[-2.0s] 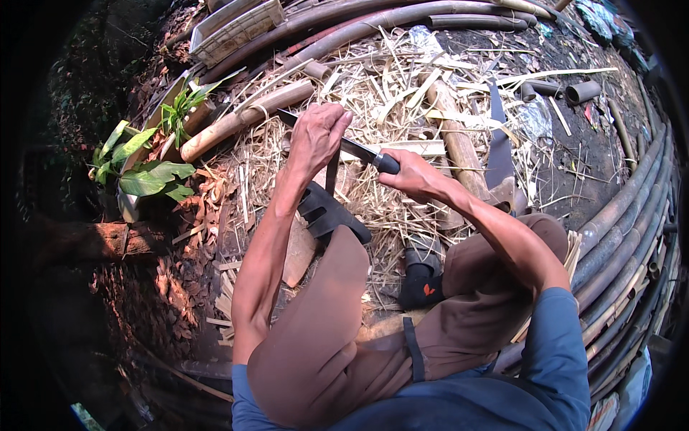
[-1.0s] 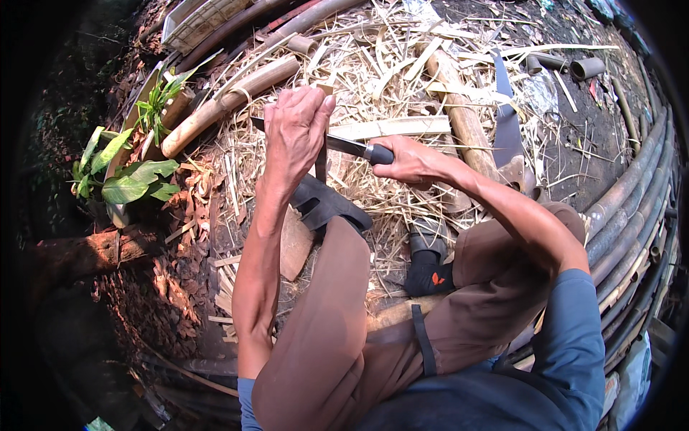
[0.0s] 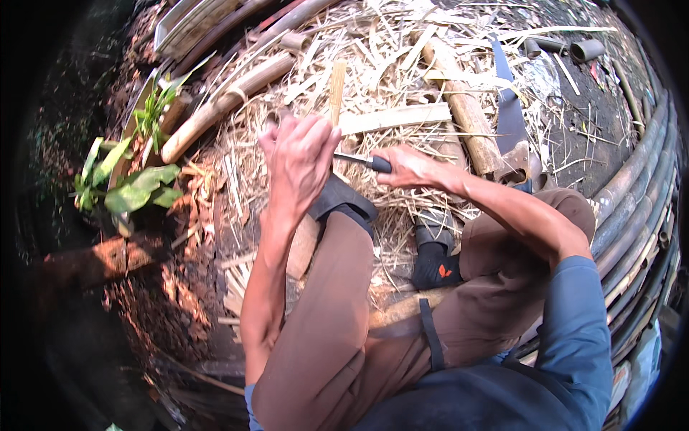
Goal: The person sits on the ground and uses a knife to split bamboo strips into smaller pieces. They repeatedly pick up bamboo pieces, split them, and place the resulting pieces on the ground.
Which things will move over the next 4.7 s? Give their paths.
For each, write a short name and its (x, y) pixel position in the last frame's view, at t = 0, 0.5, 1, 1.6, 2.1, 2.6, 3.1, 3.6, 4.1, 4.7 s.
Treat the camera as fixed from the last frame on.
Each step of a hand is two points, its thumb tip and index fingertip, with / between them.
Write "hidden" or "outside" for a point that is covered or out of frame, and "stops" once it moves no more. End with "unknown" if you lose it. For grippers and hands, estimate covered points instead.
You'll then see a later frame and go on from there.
black-handled knife: (349, 158) (335, 154) (304, 213) (305, 266) (310, 265) (308, 266) (325, 244) (320, 255) (325, 246) (321, 244)
bamboo strip with dark skin: (286, 127) (295, 128) (242, 202) (252, 268) (259, 261) (254, 269) (264, 267) stops
left hand: (329, 117)/(318, 125) (297, 87)/(269, 71) (201, 155)/(191, 161) (203, 261)/(207, 261) (209, 245)/(215, 251) (205, 258)/(208, 261) (216, 249)/(224, 254) (218, 246)/(225, 251) stops
right hand: (375, 171)/(375, 160) (372, 178)/(376, 175) (346, 232)/(356, 219) (348, 288)/(346, 273) (352, 289)/(347, 272) (350, 285)/(347, 271) (367, 260)/(363, 245) (358, 274)/(355, 260) (363, 263)/(360, 249) (360, 262)/(357, 250)

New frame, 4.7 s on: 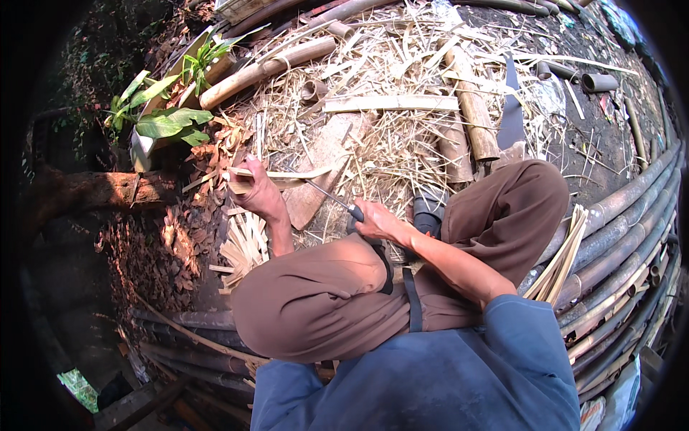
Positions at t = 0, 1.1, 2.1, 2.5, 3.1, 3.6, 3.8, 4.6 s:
black-handled knife: (331, 196) (328, 195) (355, 200) (367, 148) (340, 183) (337, 191) (320, 199) (280, 209)
bamboo strip with dark skin: (282, 183) (276, 175) (271, 183) (265, 167) (275, 174) (270, 186) (266, 194) (273, 187)
pale bamboo strip: hidden (282, 163) (345, 189) (364, 152) (371, 136) stops
left hand: (252, 155)/(253, 162) (231, 155)/(236, 155) (212, 179)/(224, 158) (281, 162)/(266, 152) (274, 184)/(287, 174) (230, 190)/(236, 185) (218, 210)/(240, 210) (233, 197)/(254, 200)
right hand: (360, 220)/(360, 209) (354, 221)/(358, 211) (363, 201)/(372, 206) (383, 167)/(386, 184) (359, 203)/(368, 203) (356, 211)/(369, 214) (340, 221)/(351, 221) (328, 223)/(336, 217)

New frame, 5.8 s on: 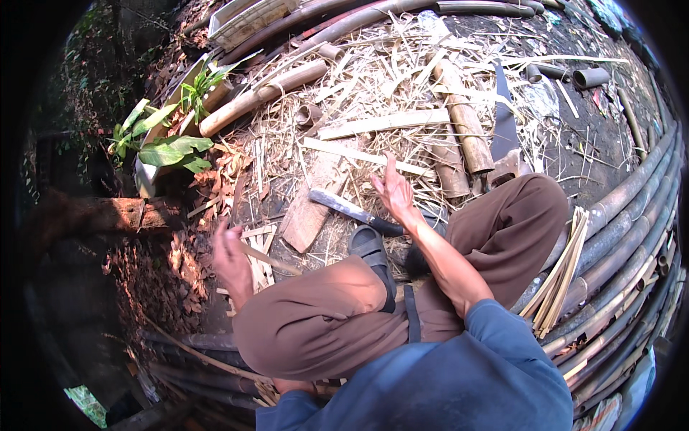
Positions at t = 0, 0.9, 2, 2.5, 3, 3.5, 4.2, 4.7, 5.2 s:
black-handled knife: (353, 211) (354, 208) (306, 224) (335, 217) (360, 201) (344, 208) stops
bamboo strip with dark skin: (267, 259) (321, 236) stops
pale bamboo strip: (367, 157) (247, 210) (278, 216) (282, 217) (270, 203) (272, 195) (281, 182) (348, 166) (339, 151)
left hand: (231, 233)/(224, 221) (216, 214)/(225, 206) (259, 225)/(259, 221) (266, 221)/(264, 217) (250, 200)/(241, 202) (250, 201)/(264, 193) (277, 190)/(282, 181) (326, 228)/(337, 241) (327, 220)/(335, 226)
right hand: (376, 179)/(386, 160) (375, 230)/(381, 212) (341, 249)/(352, 239) (362, 233)/(374, 231) (376, 218)/(384, 218) (330, 235)/(340, 236) (366, 137)/(362, 142) (344, 134)/(336, 146) (367, 138)/(357, 148)

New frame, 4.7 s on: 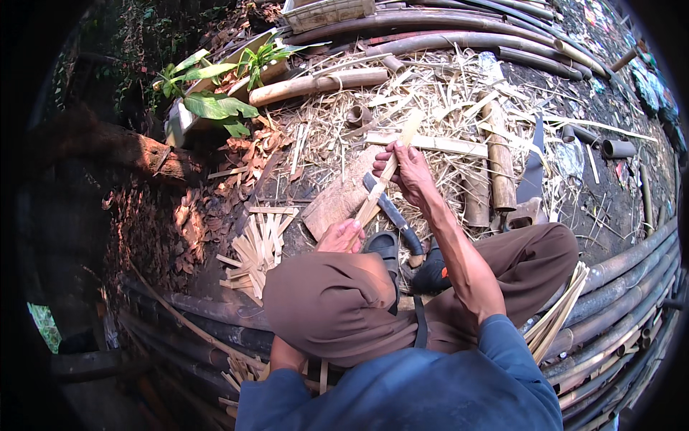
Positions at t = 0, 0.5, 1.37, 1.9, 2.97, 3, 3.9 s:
bamboo strip with dark skin: (368, 217) (368, 217) (368, 217) (368, 217) (320, 166) stops
pale bamboo strip: (388, 172) (382, 157) (351, 235) (349, 237) (302, 152) (302, 152) (309, 163)
left hand: (357, 222)/(362, 236) (359, 215)/(363, 222) (338, 252)/(330, 245) (336, 259)/(333, 249) (342, 198)/(353, 195) (342, 197)/(353, 194) (345, 205)/(353, 197)
right hand: (399, 141)/(387, 149) (416, 150)/(402, 158) (418, 218)/(421, 212) (400, 247)/(401, 247) (369, 221)/(372, 205) (370, 220)/(373, 205) (366, 223)/(363, 207)

